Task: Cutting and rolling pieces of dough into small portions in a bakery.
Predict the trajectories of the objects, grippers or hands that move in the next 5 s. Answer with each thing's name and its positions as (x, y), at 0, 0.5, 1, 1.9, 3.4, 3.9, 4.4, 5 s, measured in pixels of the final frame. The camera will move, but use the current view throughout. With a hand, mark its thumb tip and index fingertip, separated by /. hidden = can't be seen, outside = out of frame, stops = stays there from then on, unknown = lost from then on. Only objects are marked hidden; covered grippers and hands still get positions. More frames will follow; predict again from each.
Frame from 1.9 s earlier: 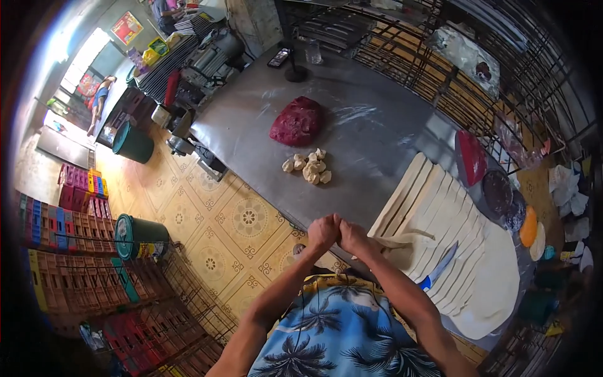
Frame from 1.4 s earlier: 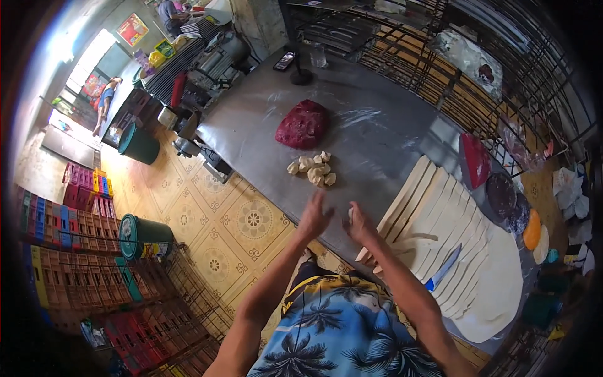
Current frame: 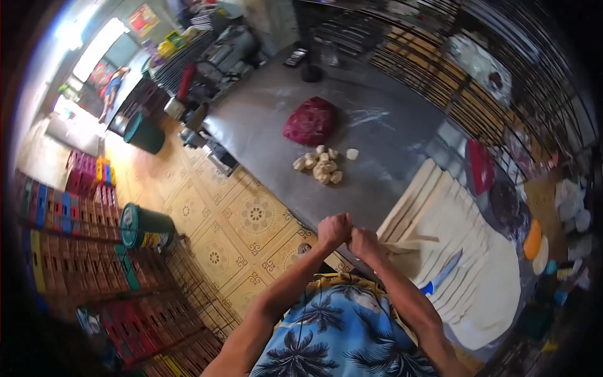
long dough strip: (394, 247) (399, 247) (398, 246) (395, 245) (378, 243) (367, 236) (379, 236) (362, 229)
left hand: (348, 213)/(343, 222) (360, 230)/(357, 226) (352, 205)/(349, 212) (351, 210)/(346, 216) (343, 216)/(338, 222) (337, 180)/(332, 181) (349, 231)/(349, 222) (343, 196)/(343, 192)
right hand: (347, 236)/(352, 234) (355, 233)/(354, 218) (352, 235)/(358, 233) (348, 242)/(353, 241) (341, 231)/(344, 223) (348, 220)/(352, 217) (348, 233)/(351, 226) (350, 216)/(353, 209)

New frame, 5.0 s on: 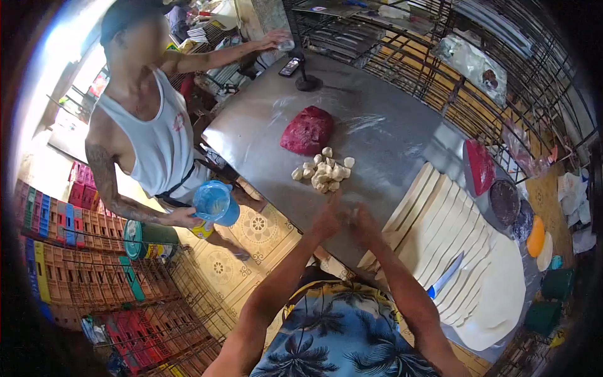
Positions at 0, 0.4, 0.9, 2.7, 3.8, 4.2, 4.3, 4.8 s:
long dough strip: (362, 236) (365, 251) (365, 242) (363, 244) (350, 245) (348, 239) (336, 243) (348, 242)
left hand: (341, 204)/(341, 200) (354, 221)/(348, 225) (349, 213)/(346, 205) (345, 214)/(340, 202) (349, 236)/(345, 236) (344, 212)/(339, 219) (340, 201)/(334, 203) (351, 227)/(348, 236)
right hand: (349, 224)/(352, 217) (352, 238)/(355, 232) (352, 224)/(355, 216) (349, 231)/(353, 223) (347, 245)/(347, 233) (342, 243)/(348, 241) (339, 243)/(344, 241) (348, 244)/(352, 236)

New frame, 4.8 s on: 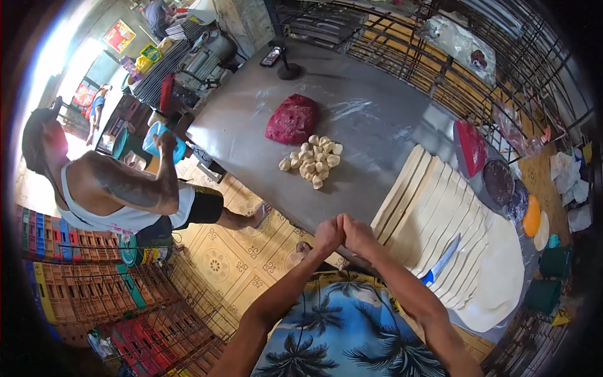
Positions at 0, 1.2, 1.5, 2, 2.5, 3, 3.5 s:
long dough strip: (396, 187) (396, 187) (396, 187) (396, 191) (396, 176) (345, 204) (366, 230)
left hand: (343, 215)/(342, 224) (337, 210)/(331, 217) (334, 186)/(327, 173) (416, 155)/(413, 151) (356, 178)/(353, 172) (292, 211)/(290, 205) (301, 227)/(299, 233)
right hand: (342, 232)/(345, 224) (338, 237)/(340, 235) (333, 227)/(335, 224) (364, 244)/(368, 246) (373, 224)/(386, 217) (358, 230)/(363, 225) (394, 228)/(396, 216)

